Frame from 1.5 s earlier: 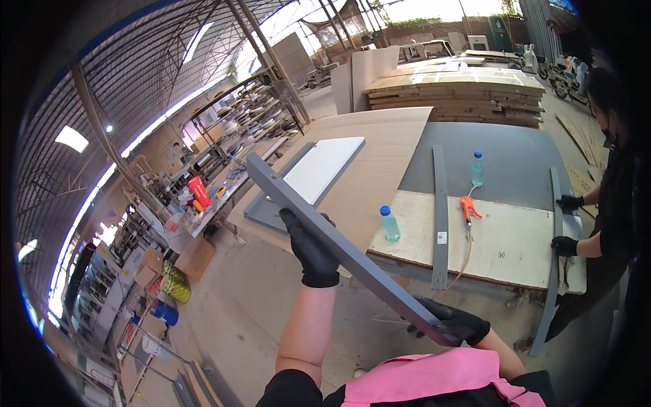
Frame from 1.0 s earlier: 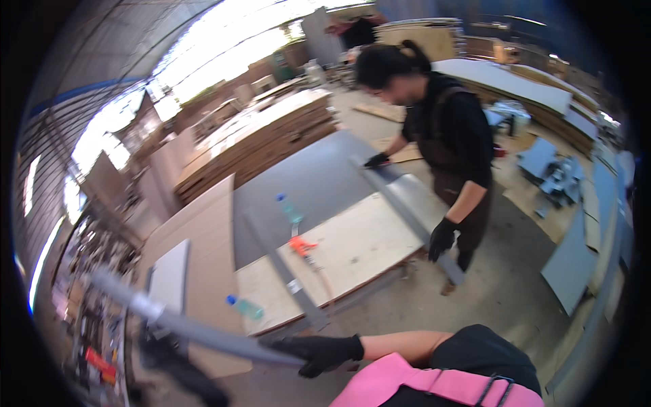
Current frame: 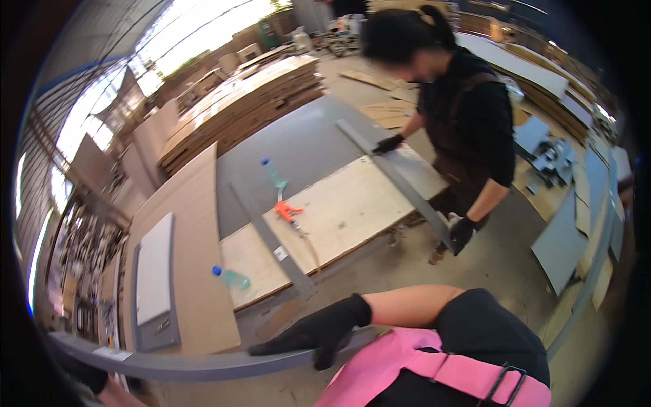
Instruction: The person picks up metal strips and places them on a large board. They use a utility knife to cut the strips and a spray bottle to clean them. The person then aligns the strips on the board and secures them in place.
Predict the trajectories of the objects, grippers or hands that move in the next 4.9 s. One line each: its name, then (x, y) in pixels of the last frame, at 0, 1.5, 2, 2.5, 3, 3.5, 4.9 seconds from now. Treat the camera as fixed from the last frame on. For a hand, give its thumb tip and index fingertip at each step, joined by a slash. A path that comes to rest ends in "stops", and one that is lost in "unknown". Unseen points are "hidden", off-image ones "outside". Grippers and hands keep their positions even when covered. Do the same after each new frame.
long gray strip with label: (203, 367) (217, 268) (173, 374) outside (183, 384) (157, 352) (171, 336)
metal utility knife: (163, 326) (163, 326) (163, 326) (163, 326) (163, 326) (170, 326) (191, 324)
right hand: (318, 362)/(248, 348) (221, 245)/(196, 263) (182, 381)/(174, 369) outside (161, 371)/(154, 369) (175, 328)/(175, 325) (190, 328)/(191, 324)

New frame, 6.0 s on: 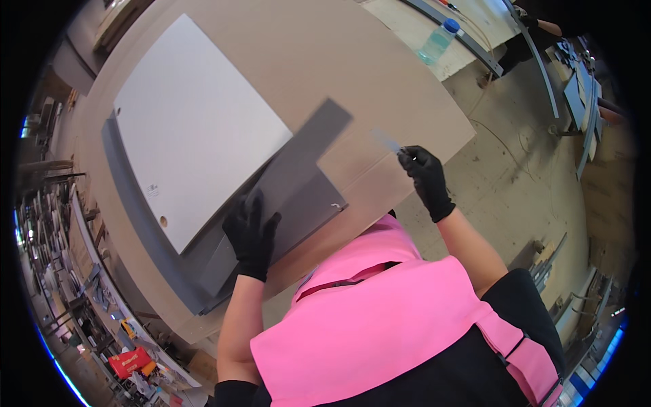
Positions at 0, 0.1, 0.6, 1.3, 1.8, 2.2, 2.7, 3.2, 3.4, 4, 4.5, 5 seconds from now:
long gray strip with label: (273, 183) (246, 171) (227, 178) (228, 178) (228, 183) (239, 185) (235, 168) (234, 171) (237, 175) (239, 151) (252, 149) (251, 141)
metal utility knife: (405, 156) (398, 145) (282, 81) (268, 84) (263, 108) (261, 120) (257, 176) (265, 238) (282, 256) (307, 224) (374, 192) (366, 168)
left hand: (274, 215)/(255, 194) (259, 197)/(234, 178) (242, 193)/(220, 174) (241, 196)/(220, 177) (238, 198)/(216, 182) (222, 278)/(222, 278) (227, 241)/(234, 245) (225, 236)/(235, 241) (228, 235)/(236, 239) (246, 218)/(255, 220) (298, 194)/(313, 191) (294, 172)/(313, 166)
right hand: (401, 157)/(399, 156) (396, 148)/(393, 144) (278, 83)/(267, 76) (263, 92)/(246, 91) (262, 107)/(244, 113) (258, 124)/(240, 129) (256, 179)/(240, 188) (264, 245)/(250, 255) (281, 256)/(265, 262) (307, 237)/(290, 246) (373, 171)/(368, 175) (356, 169)/(352, 171)

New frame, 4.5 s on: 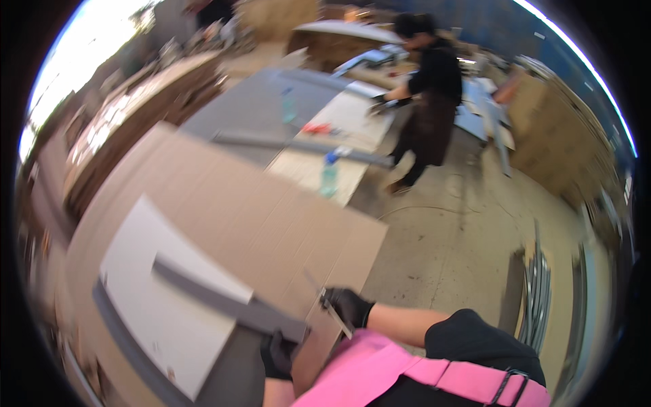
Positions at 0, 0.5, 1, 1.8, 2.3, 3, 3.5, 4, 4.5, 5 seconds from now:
long gray strip with label: (229, 305) (226, 299) (234, 297) (284, 333) (277, 327) (275, 327) (277, 310) (274, 319) (270, 330) (273, 341)
metal utility knife: (330, 307) (315, 293) (293, 303) (315, 289) (309, 264) (310, 250) (336, 240) (341, 243) (335, 242) (295, 254)
left hand: (275, 329)/(286, 324) (266, 314)/(279, 306) (256, 323)/(251, 308) (294, 341)/(268, 314) (292, 336)/(266, 322) (290, 336)/(261, 327) (287, 333)/(258, 327) (286, 330)/(260, 324) (288, 332)/(265, 322) (290, 331)/(266, 321)
right hand: (322, 293)/(320, 297) (308, 297)/(308, 300) (288, 310)/(286, 309) (314, 298)/(314, 298) (308, 272)/(309, 273) (307, 242)/(307, 259) (330, 227)/(322, 242) (333, 232)/(333, 241) (334, 245)/(330, 247) (292, 264)/(289, 262)

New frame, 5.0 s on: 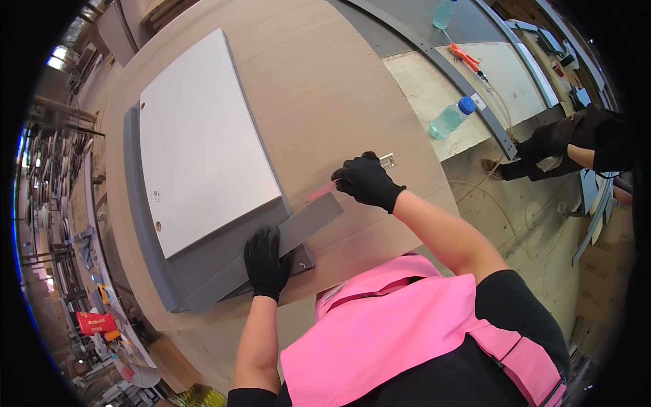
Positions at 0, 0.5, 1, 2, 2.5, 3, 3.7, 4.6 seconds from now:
long gray strip with label: (267, 252) (267, 250) (273, 246) (295, 218) (299, 206) (303, 196) (240, 136) (230, 200)
metal utility knife: (351, 178) (355, 188) (380, 195) (418, 200) (416, 194) (418, 205) (417, 201) (420, 211)
left hand: (290, 252)/(274, 228) (290, 251)/(274, 228) (290, 253)/(274, 233) (282, 220)/(261, 199) (269, 194)/(247, 177) (257, 188)/(234, 172) (243, 190)/(221, 177) (239, 226)/(220, 211)
right hand: (340, 188)/(339, 183) (345, 195)/(343, 191) (373, 203)/(371, 197) (418, 188)/(408, 191) (417, 183)/(406, 183) (422, 190)/(409, 190) (419, 187)/(407, 188) (424, 196)/(414, 191)

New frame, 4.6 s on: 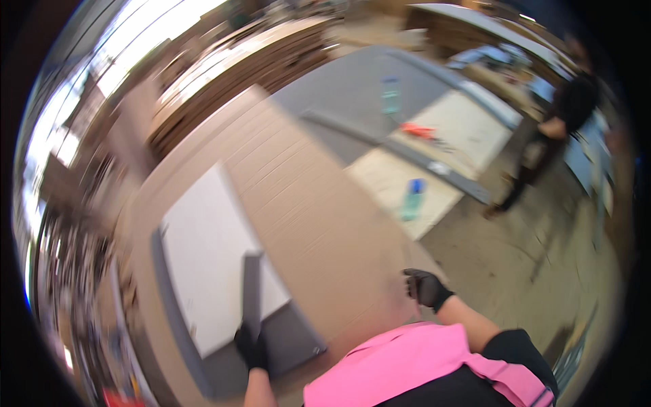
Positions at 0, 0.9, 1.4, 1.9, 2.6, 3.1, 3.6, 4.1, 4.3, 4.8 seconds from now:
long gray strip with label: (251, 310) (257, 323) (265, 325) (267, 297) (267, 304) (268, 302) (267, 288) (243, 295) (243, 294) (249, 292)
metal utility knife: (412, 287) (277, 241) (273, 253) (280, 281) (286, 324) (293, 359) (320, 315) (372, 285) (374, 282) (366, 282)
left hand: (262, 330)/(244, 319) (272, 329)/(252, 317) (264, 369)/(252, 365) (264, 348)/(269, 351) (260, 343)/(267, 348) (262, 341)/(271, 347) (272, 341)/(272, 339) (276, 315)/(281, 318) (276, 312)/(281, 317) (254, 305)/(246, 306)
right hand: (411, 273)/(402, 272) (270, 244)/(261, 243) (269, 257)/(258, 258) (278, 284)/(264, 286) (286, 329)/(273, 334) (293, 365)/(280, 368) (320, 322)/(305, 320) (368, 289)/(358, 277) (372, 285)/(361, 274) (363, 284)/(355, 277)

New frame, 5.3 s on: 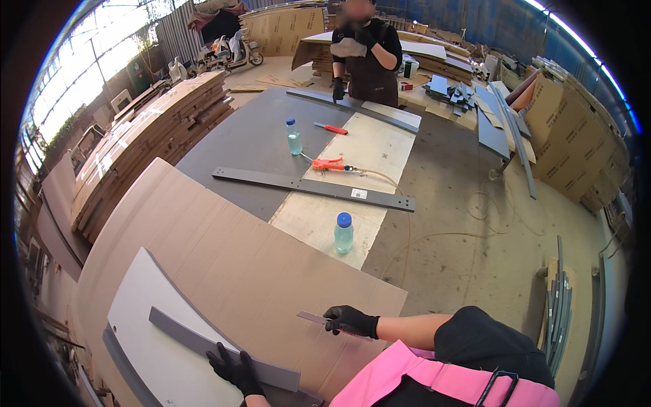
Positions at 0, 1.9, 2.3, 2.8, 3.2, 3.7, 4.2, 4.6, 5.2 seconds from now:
long gray strip with label: (219, 356) (223, 349) (227, 350) (233, 353) (232, 352) (232, 352) (234, 351) (228, 356) (239, 390)
metal utility knife: (334, 325) (324, 329) (281, 343) (286, 346) (333, 348) (316, 371) (328, 387) (365, 333) (327, 350)
left hand: (242, 355)/(216, 346) (236, 350)/(213, 342) (231, 348)/(212, 341) (230, 347)/(211, 340) (230, 347)/(211, 339) (231, 346)/(210, 339) (231, 345)/(210, 339) (293, 366)/(253, 364) outside
right hand: (325, 327)/(323, 323) (321, 332)/(317, 333) (284, 350)/(277, 354) (292, 355)/(285, 359) (329, 351)/(321, 348) (317, 368)/(293, 370) (326, 389)/(304, 392) (344, 321)/(335, 313) (321, 351)/(306, 339)

